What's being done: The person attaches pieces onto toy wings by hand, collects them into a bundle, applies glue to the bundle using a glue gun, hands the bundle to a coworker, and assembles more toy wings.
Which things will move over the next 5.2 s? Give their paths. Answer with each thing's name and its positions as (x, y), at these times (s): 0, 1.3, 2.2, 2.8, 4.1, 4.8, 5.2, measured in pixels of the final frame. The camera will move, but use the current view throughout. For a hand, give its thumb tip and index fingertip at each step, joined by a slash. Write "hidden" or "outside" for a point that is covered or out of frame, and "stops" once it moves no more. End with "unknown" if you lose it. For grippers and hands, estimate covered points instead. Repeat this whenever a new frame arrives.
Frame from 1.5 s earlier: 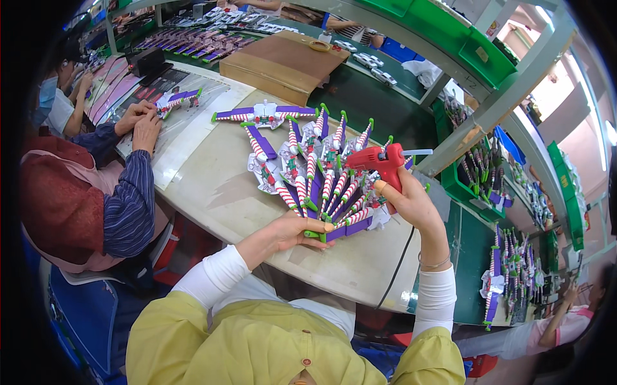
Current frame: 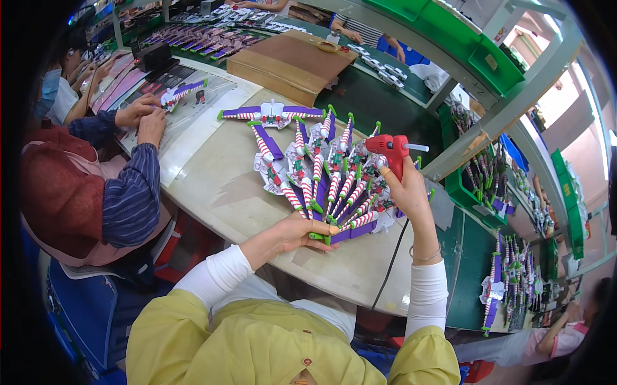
red hot glue gun: (392, 151) (375, 144) (354, 143) (346, 131) (335, 146) (325, 146) (315, 143)
right hand: (385, 168)/(394, 161) (371, 157)/(374, 159) (356, 163)/(366, 151) (345, 151)/(352, 153) (344, 169)/(350, 170) (335, 168)/(341, 165) (325, 162)/(333, 164)

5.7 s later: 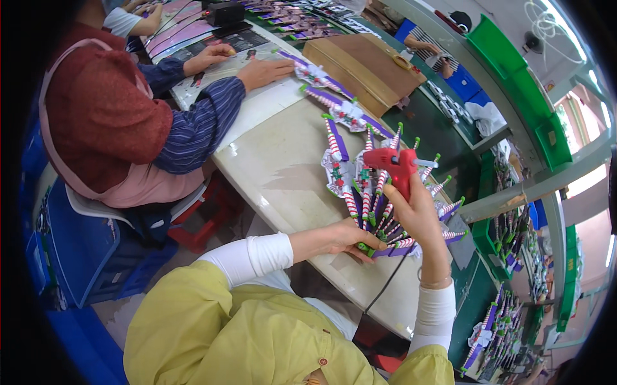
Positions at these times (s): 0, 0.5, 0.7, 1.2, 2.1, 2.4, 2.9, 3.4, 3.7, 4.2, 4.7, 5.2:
red hot glue gun: (396, 165) (378, 185) (381, 174) (368, 160) (429, 184) (480, 259) (464, 261) stops
bundle of purple striped toy wings: (380, 191) (386, 181) (386, 188) (387, 186) (393, 182) (391, 185) (384, 188) (387, 190) (385, 188) (378, 178) (462, 257) (492, 313)
left hand: (383, 246)/(387, 238) (384, 245)/(388, 237) (384, 245)/(388, 236) (382, 250)/(388, 235) (391, 243)/(393, 242) (385, 239)/(387, 240) (372, 240)/(370, 240) (375, 221)/(381, 223) (373, 198)/(383, 213) (362, 214)/(365, 209) (439, 306)/(440, 300) (475, 343)/(475, 341)
right hand: (388, 188)/(398, 175) (376, 209)/(385, 199) (375, 198)/(383, 192) (363, 182)/(373, 180) (443, 196)/(425, 200) (489, 262)/(469, 261) (453, 258)/(455, 273) (401, 215)/(414, 218) (387, 215)/(404, 213) (371, 213)/(394, 212) (449, 308)/(465, 304) (483, 343)/(497, 339)

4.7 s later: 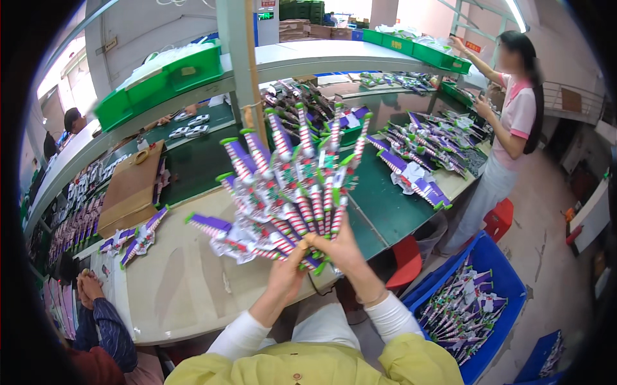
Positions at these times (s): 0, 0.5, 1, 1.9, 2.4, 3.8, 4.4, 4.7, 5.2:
bundle of purple striped toy wings: (287, 191) (389, 159) (396, 160) (379, 159) (392, 156) stops
purple and white toy wing: (145, 237) (145, 237) (145, 237) (145, 237) (145, 237) (128, 238) (117, 239) (132, 231) (132, 231)
left hand: (302, 244)/(304, 236) (407, 190)/(408, 187) (411, 184)/(412, 186) (370, 198)/(356, 203) (281, 208)/(302, 205) (158, 227)/(160, 216) (152, 237)/(140, 216) (182, 230)/(175, 225) (157, 235)/(162, 234)
right hand: (308, 234)/(324, 209) (412, 180)/(419, 160) (431, 166)/(431, 150) (413, 132)/(419, 130) (298, 241)/(288, 234) (231, 245)/(229, 244) (230, 249)/(228, 247) (221, 226)/(224, 231) (166, 174)/(152, 191)

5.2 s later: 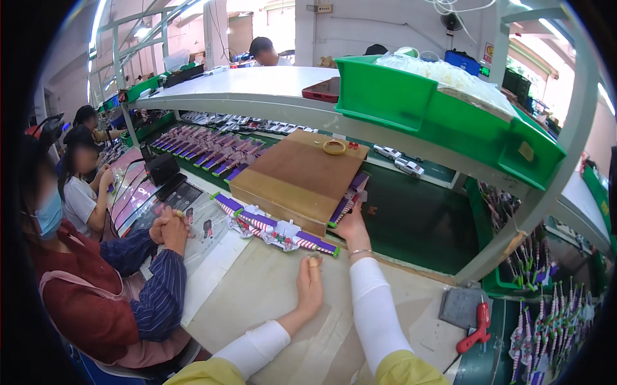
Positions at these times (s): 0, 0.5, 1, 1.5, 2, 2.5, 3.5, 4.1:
purple and white toy wing: hidden (361, 196) (387, 207) (430, 253) (376, 359) (367, 362) (345, 369) (349, 364)
purple and white toy wing: hidden hidden (358, 206) (396, 255) (373, 326) stops
purple and white toy wing: hidden hidden hidden (380, 237) (394, 283) stops
left hand: (312, 261)/(317, 260) (317, 260)/(320, 259) (319, 259)/(321, 258) (320, 252)/(324, 253) (298, 286)/(306, 284) (335, 369)/(332, 357) (342, 383)/(342, 370) outside/(341, 384)
right hand: (363, 195)/(332, 196) (355, 191)/(337, 184) (360, 210)/(354, 213) (383, 266)/(380, 268) (309, 327)/(294, 330) (400, 382)/(406, 358) (376, 384)/(363, 369) (382, 384)/(369, 371)

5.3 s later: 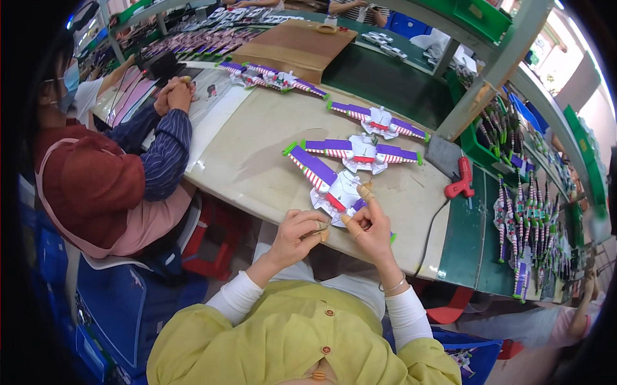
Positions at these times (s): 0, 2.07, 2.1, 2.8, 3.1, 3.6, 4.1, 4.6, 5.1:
purple and white toy wing: (340, 197) (334, 193) (333, 194) (331, 198) (331, 217) (288, 230) (224, 123) (183, 108) (183, 108)
purple and white toy wing: (362, 154) (362, 154) (362, 154) (362, 154) (366, 165) (345, 152) (349, 195) (339, 192) (347, 189)
left hand: (321, 234)/(322, 230) (329, 218)/(324, 221) (328, 219)/(323, 221) (310, 207)/(311, 176) (296, 224)/(301, 204) (245, 234)/(255, 218) (223, 148)/(207, 142) (341, 227)/(337, 221) (337, 237)/(334, 207)
right hand: (345, 219)/(358, 190) (337, 207)/(343, 209) (336, 207)/(342, 208) (352, 186)/(349, 177) (396, 180)/(391, 160) (363, 197)/(366, 193) (387, 222)/(387, 201) (374, 219)/(377, 202) (341, 237)/(341, 192)

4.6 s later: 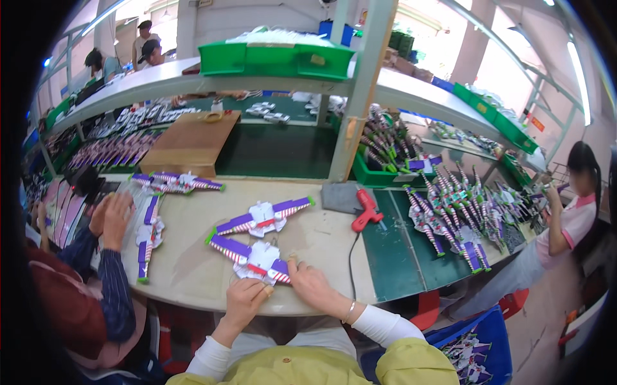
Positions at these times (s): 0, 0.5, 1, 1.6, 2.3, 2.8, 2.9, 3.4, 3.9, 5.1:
purple and white toy wing: (260, 263) (261, 260) (261, 265) (260, 260) (261, 261) (261, 261) (261, 260) (260, 259) (263, 267) (182, 225)
purple and white toy wing: (263, 218) (263, 218) (263, 218) (263, 218) (263, 218) (263, 218) (263, 218) (263, 218) (265, 218) (262, 256)
left hand: (270, 291)/(265, 288) (268, 300)/(255, 278) (268, 294)/(266, 291) (270, 287)/(262, 281) (266, 283)/(259, 290) (267, 285)/(261, 288) (267, 287)/(261, 288) (269, 293)/(263, 291) (243, 291)/(239, 269) (249, 243)/(246, 229)
right hand: (298, 275)/(294, 259) (272, 300)/(255, 263) (273, 290)/(269, 265) (273, 283)/(271, 278) (272, 270)/(272, 268) (270, 272)/(274, 269) (270, 272)/(272, 269) (268, 273)/(268, 272) (295, 212)/(288, 196) (313, 265)/(303, 247)

